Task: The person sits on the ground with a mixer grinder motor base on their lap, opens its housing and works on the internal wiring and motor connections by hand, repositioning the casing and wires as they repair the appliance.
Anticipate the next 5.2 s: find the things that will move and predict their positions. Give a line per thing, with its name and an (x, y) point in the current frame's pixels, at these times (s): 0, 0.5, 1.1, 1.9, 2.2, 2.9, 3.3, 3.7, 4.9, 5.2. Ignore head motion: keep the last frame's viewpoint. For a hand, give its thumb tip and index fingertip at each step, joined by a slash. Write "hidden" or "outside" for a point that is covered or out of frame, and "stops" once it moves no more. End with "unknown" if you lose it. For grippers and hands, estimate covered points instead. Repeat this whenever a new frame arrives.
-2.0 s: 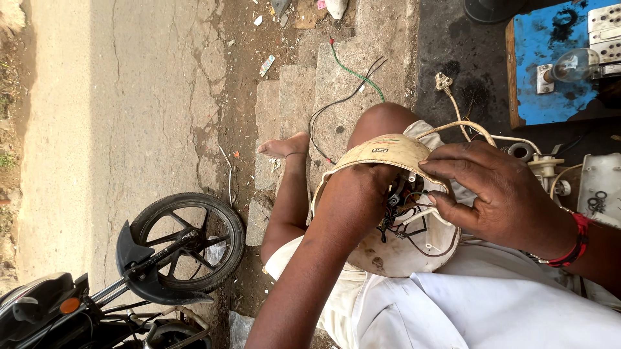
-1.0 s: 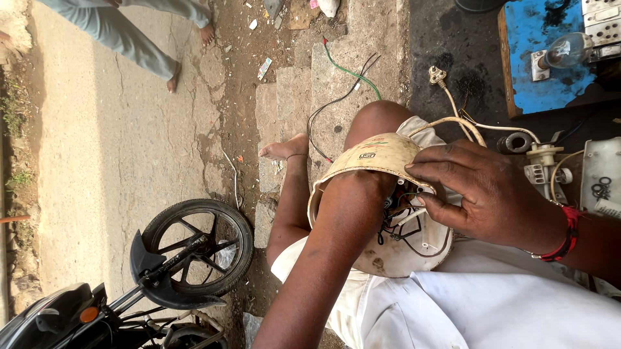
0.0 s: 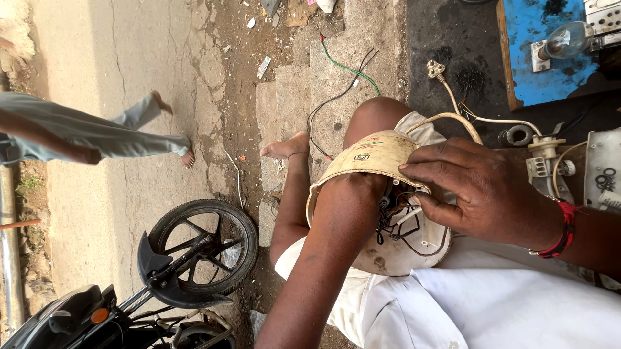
left hand: (370, 190)/(379, 178) (373, 198)/(374, 185) (370, 194)/(378, 180) (373, 193)/(381, 181) (371, 194)/(381, 178) (358, 203)/(366, 188) (366, 191)/(373, 178) (376, 184)/(377, 174) (384, 170)/(381, 164) (390, 177)/(382, 168)
right hand: (414, 201)/(407, 169) (414, 199)/(409, 169) (414, 199)/(406, 167) (410, 204)/(399, 175) (408, 205)/(395, 177) (406, 194)/(394, 170) (413, 174)/(401, 160) (405, 179)/(385, 176) (415, 191)/(389, 181) (408, 196)/(388, 181)

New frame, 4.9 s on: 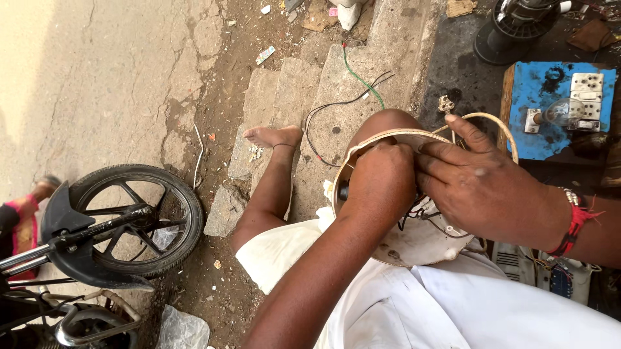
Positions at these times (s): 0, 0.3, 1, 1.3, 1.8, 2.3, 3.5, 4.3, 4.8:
cream mixer grinder motor housing: (405, 197) (403, 198) (401, 200) (401, 199) (403, 203) (403, 202) (408, 204) (410, 203) (423, 194)
left hand: (402, 172)/(401, 167) (407, 180)/(401, 169) (399, 181)/(398, 169) (401, 182)/(401, 172) (403, 191)/(409, 170) (404, 179)/(410, 170) (405, 187)/(409, 177) (413, 186)/(411, 174) (417, 194)/(416, 197)
right hand: (440, 194)/(417, 179) (433, 197)/(416, 179) (435, 197)/(412, 188) (435, 198)/(414, 190) (440, 209)/(414, 198) (440, 210)/(423, 201) (470, 226)/(462, 206) (455, 200)/(453, 190) (481, 172)/(472, 166)

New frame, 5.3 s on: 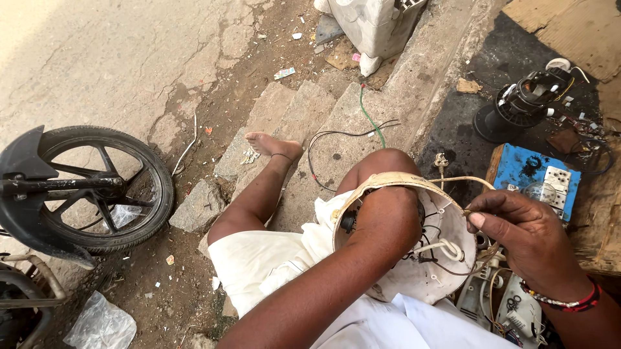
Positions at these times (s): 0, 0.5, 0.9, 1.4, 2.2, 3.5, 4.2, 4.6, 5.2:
left hand: (403, 231)/(401, 236) (398, 226)/(399, 213) (394, 222)/(400, 210) (394, 222)/(400, 215) (396, 219)/(399, 208) stops
right hand: (479, 219)/(471, 209) (441, 231)/(447, 221) (454, 233)/(461, 220) (448, 245)/(449, 231) (452, 234)/(456, 224) (480, 272)/(476, 264) (477, 276)/(471, 273) (470, 275)/(469, 269) (462, 280)/(461, 272)

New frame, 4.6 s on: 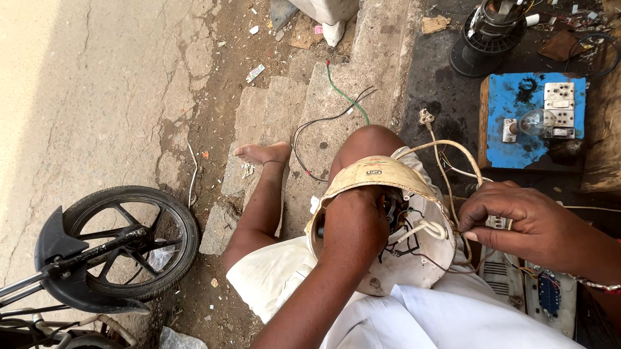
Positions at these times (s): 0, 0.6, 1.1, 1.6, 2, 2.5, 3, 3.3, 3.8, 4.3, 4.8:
cream mixer grinder motor housing: (383, 224) (382, 225) (381, 223) (380, 223) (386, 218) (386, 202) (387, 198) (388, 195) (390, 190) stops
left hand: (377, 201)/(382, 196) (376, 202)/(380, 196) (374, 201)/(378, 195) (386, 204)/(384, 190) (388, 189)/(383, 181) (383, 168)/(379, 164) (383, 161)/(381, 156) (384, 158)/(383, 153) (384, 153)/(384, 149) stops
right hand: (468, 238)/(467, 231) (461, 245)/(460, 236) (417, 228)/(417, 214) (415, 225)/(404, 211) (405, 199)/(396, 187) (396, 174)/(392, 169) (394, 168)/(398, 166) (397, 164)/(399, 162) (393, 161)/(398, 159) stops

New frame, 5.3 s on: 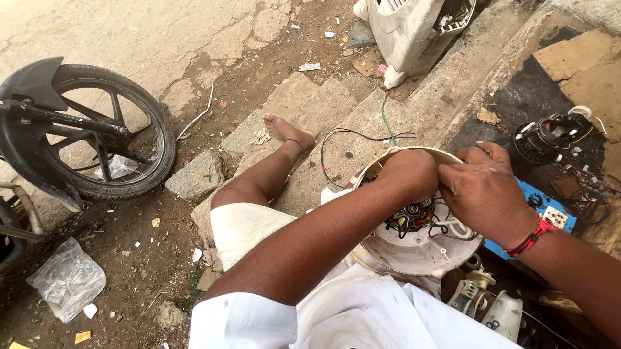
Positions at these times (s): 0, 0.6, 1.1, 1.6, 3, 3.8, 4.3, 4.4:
cream mixer grinder motor housing: (417, 211) (414, 211) (411, 212) (409, 211) (408, 212) (403, 214) (400, 215) (397, 215)
left hand: (423, 182)/(420, 177) (418, 184)/(415, 178) (417, 183)/(416, 179) (413, 186)/(411, 183) (413, 190)/(413, 185) (405, 189)/(407, 185) (401, 193)/(405, 188) (401, 193)/(403, 187)
right hand: (440, 185)/(443, 184) (435, 184)/(439, 185) (434, 184)/(438, 184) (436, 185)/(433, 185) (436, 194)/(435, 186) (433, 196)/(421, 182) (439, 199)/(420, 192) (439, 197)/(419, 193)

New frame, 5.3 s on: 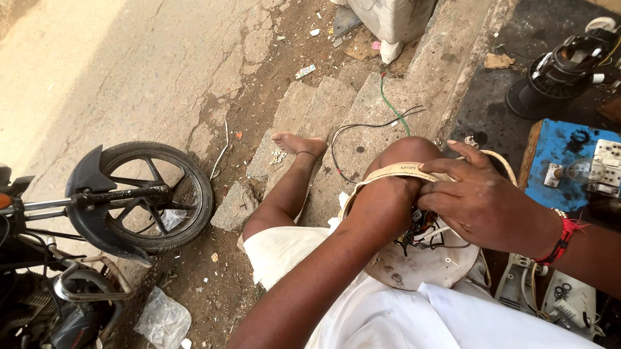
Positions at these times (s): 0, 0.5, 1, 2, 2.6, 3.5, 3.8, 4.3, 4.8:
cream mixer grinder motor housing: (411, 225) (413, 223) (411, 225) (413, 225) (411, 227) (402, 225) (396, 219) stops
left hand: (410, 204)/(421, 192) (414, 202)/(416, 192) (417, 199)/(419, 192) (410, 198)/(420, 190) (408, 209)/(421, 197) (398, 216)/(410, 206) (391, 216)/(397, 203) stops
right hand: (437, 210)/(421, 205) (435, 210)/(430, 192) (439, 207)/(433, 197) (432, 206)/(427, 186) (436, 207)/(435, 194) (450, 272)/(445, 259) (441, 274)/(438, 266) (439, 279)/(432, 263) (436, 271)/(432, 254)

